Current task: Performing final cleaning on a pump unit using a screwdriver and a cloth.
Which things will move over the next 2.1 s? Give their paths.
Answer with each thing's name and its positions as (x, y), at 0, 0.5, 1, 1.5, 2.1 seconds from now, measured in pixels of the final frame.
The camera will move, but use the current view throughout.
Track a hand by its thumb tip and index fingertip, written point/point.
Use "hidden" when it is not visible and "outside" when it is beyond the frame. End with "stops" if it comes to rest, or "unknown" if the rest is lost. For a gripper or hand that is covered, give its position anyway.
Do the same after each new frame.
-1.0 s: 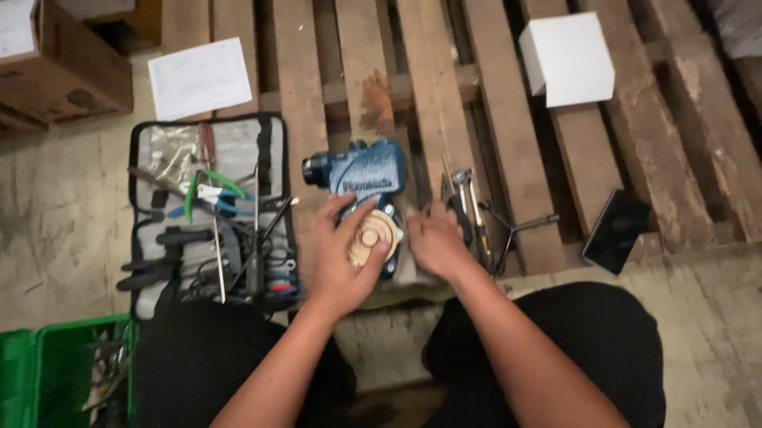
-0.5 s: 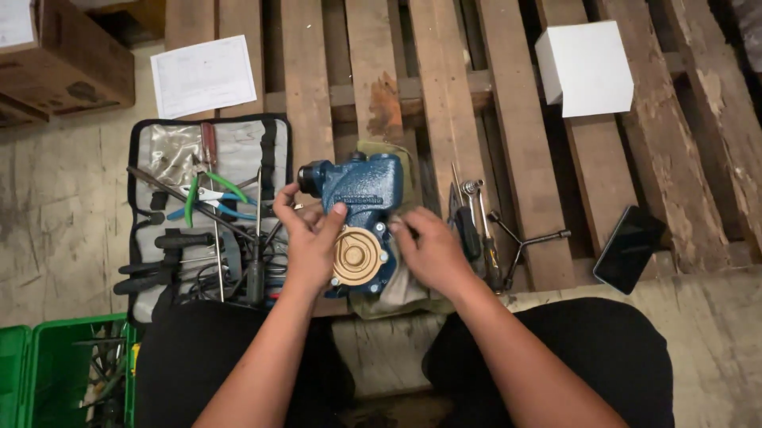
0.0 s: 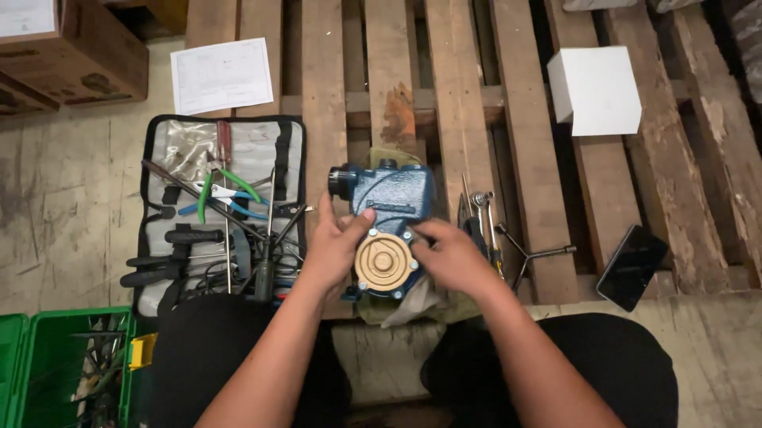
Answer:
blue pump with brass cover: (385, 226) (369, 233) (380, 266) (390, 261) (383, 262)
light grey wiping cloth: (418, 298) (412, 283) (425, 284) (464, 242) (431, 257)
left hand: (367, 213)/(329, 190) (352, 215)/(313, 184) (352, 240)/(334, 204) (338, 216)/(350, 213) (335, 201)/(347, 208)
right hand: (413, 245)/(408, 233) (422, 247)/(419, 254) (408, 257)/(416, 259) (452, 247)/(464, 251) (425, 283)/(438, 285)

